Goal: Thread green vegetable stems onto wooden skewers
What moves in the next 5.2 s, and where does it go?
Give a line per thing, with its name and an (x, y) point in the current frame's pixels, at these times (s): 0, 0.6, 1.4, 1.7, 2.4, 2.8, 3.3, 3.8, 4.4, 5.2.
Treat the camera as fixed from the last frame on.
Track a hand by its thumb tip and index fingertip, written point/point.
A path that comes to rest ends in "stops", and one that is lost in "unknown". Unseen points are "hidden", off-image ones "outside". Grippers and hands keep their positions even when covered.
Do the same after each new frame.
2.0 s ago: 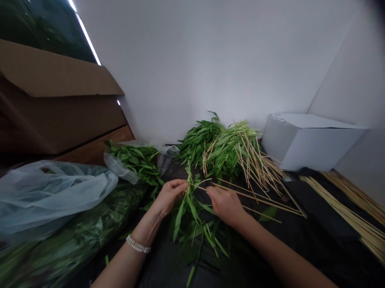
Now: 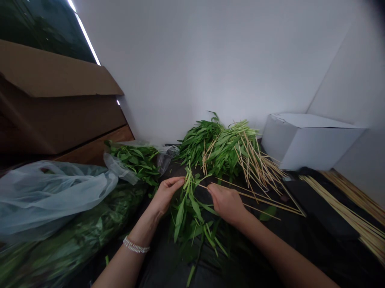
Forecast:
wooden skewer threaded with greens: (229, 198) (229, 200) (229, 202) (228, 205) (225, 202) (224, 203) (226, 200) (243, 190) (241, 192) (228, 199)
green stem with a broad leaf: hidden hidden hidden hidden hidden hidden hidden hidden (169, 193) (166, 200)
left hand: (186, 181)/(188, 179) (187, 183)/(186, 182) (190, 186)/(189, 186) (191, 188)/(189, 187) (186, 183)/(187, 180) (187, 184)/(187, 185) (188, 185)/(189, 184) (181, 193)/(177, 196) (178, 182)/(175, 184) (180, 181)/(181, 175)
right hand: (212, 191)/(210, 195) (211, 193)/(209, 196) (210, 195)/(206, 195) (207, 196)/(207, 199) (208, 193)/(207, 197) (207, 194)/(206, 198) (209, 192)/(209, 196) (230, 173)/(227, 175) (224, 177)/(222, 180) (209, 192)/(209, 196)

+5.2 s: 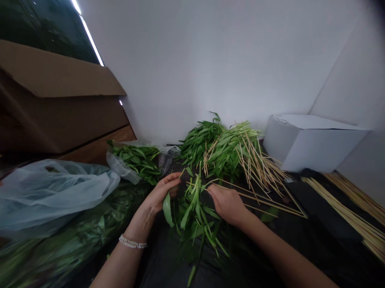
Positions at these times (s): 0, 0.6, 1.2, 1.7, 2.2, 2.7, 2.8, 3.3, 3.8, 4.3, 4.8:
wooden skewer threaded with greens: (230, 199) (227, 202) (227, 202) (227, 202) (228, 201) (229, 201) (230, 199) (244, 190) (243, 191) (239, 195) (230, 199)
green stem with a broad leaf: (168, 200) (175, 201) (176, 202) (178, 203) (180, 201) (185, 201) (185, 199) hidden hidden hidden hidden
thin leafy green stem: (175, 219) (175, 219) (175, 219) (175, 219) (175, 219) (175, 219) (175, 219) (175, 219) (175, 209) (169, 192) (171, 189)
left hand: (182, 181)/(183, 175) (187, 180)/(191, 180) (188, 180)/(192, 181) (188, 179)/(193, 181) (187, 181)/(186, 180) (190, 184)/(189, 183) (187, 181)/(187, 181) (181, 195)/(171, 202) (180, 190)/(175, 195) (182, 183)/(181, 177) (178, 175)/(178, 174)
right hand: (211, 192)/(210, 196) (208, 197)/(207, 201) (208, 196)/(208, 200) (208, 196)/(207, 200) (210, 192)/(209, 197) (210, 193)/(210, 197) (213, 189)/(212, 194) (232, 173)/(229, 174) (228, 175)/(226, 177) (223, 179)/(222, 182) (211, 191)/(210, 196)

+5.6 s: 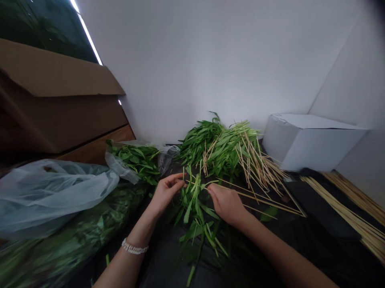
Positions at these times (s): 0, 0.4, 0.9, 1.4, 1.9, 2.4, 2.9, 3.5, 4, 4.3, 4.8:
wooden skewer threaded with greens: (229, 199) (229, 199) (229, 199) (229, 200) (230, 202) (229, 201) (228, 202) (244, 189) (242, 191) (237, 195) (230, 198)
short leafy green stem: hidden hidden hidden hidden hidden hidden hidden (179, 213) (179, 210) (176, 199) (178, 198)
left hand: (186, 181)/(186, 175) (188, 183)/(189, 180) (188, 182)/(187, 180) (188, 183)/(187, 182) (188, 185)/(188, 185) (187, 182)/(185, 183) (190, 184)/(188, 184) (184, 188)/(181, 194) (183, 199)/(180, 200) (184, 187)/(183, 183) (180, 179)/(182, 174)
right hand: (210, 190)/(210, 196) (210, 191)/(210, 196) (210, 191)/(210, 196) (210, 192)/(210, 196) (209, 194)/(209, 197) (208, 194)/(209, 198) (208, 194)/(208, 198) (230, 174)/(227, 175) (228, 174)/(225, 177) (221, 179)/(219, 184) (211, 190)/(210, 194)

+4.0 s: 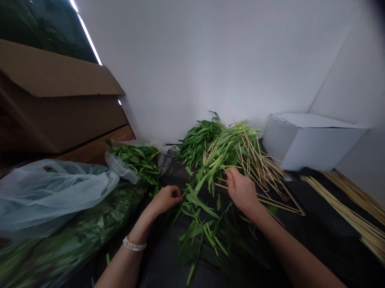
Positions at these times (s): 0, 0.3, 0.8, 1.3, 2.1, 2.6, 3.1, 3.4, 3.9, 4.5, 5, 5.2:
wooden skewer threaded with greens: (242, 190) (237, 194) (230, 198) (229, 198) (228, 199) (228, 201) (228, 201) (229, 196) (231, 197) (202, 181) (222, 145) (239, 145)
short leafy green stem: (179, 210) (176, 199) (179, 197) (182, 195) (182, 196) (183, 196) (183, 195) (183, 191) hidden hidden hidden hidden
left hand: (183, 198)/(180, 199) (184, 186)/(183, 183) (181, 179)/(182, 174) (186, 181)/(187, 178) (188, 182)/(187, 180) (188, 183)/(188, 182) (189, 184)/(187, 185) (185, 179)/(186, 178) (203, 194)/(204, 187) (170, 172)/(170, 170) (184, 179)/(186, 174) (187, 180)/(189, 178)
right hand: (228, 174)/(226, 176) (221, 179)/(219, 183) (211, 190)/(210, 194) (209, 191)/(209, 196) (210, 190)/(209, 195) (209, 192)/(209, 196) (208, 193)/(208, 198) (213, 187)/(212, 192) (213, 189)/(209, 191) (212, 187)/(209, 184) (230, 170)/(226, 172) (236, 165)/(232, 166)

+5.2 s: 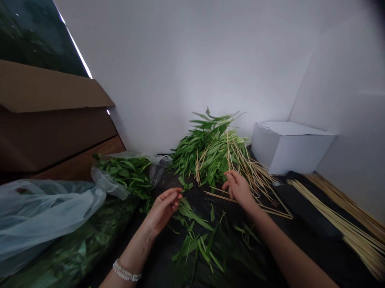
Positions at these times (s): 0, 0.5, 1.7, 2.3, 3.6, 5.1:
loose leaf and stem scraps: (196, 238) (196, 238) (196, 238) (206, 249) (188, 247) (197, 267)
left hand: (179, 193)/(182, 190) (182, 193)/(185, 192) (190, 194)/(191, 192) (227, 249)/(230, 251) (192, 233)/(193, 214) outside/(208, 274)
right hand: (227, 174)/(223, 175) (235, 173)/(235, 164) (248, 169)/(242, 159) (240, 172)/(235, 163) (239, 171)/(236, 163) (235, 175)/(231, 168)

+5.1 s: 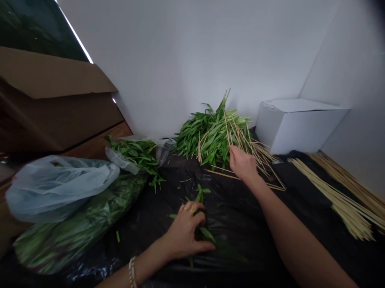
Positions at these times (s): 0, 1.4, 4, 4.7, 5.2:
bunch of long water spinach stems: (137, 154) (137, 154) (72, 65) (184, 182) (180, 183)
left hand: (214, 250)/(203, 228) (147, 187)/(151, 185) (49, 49)/(33, 67) (171, 176)/(176, 169) unknown

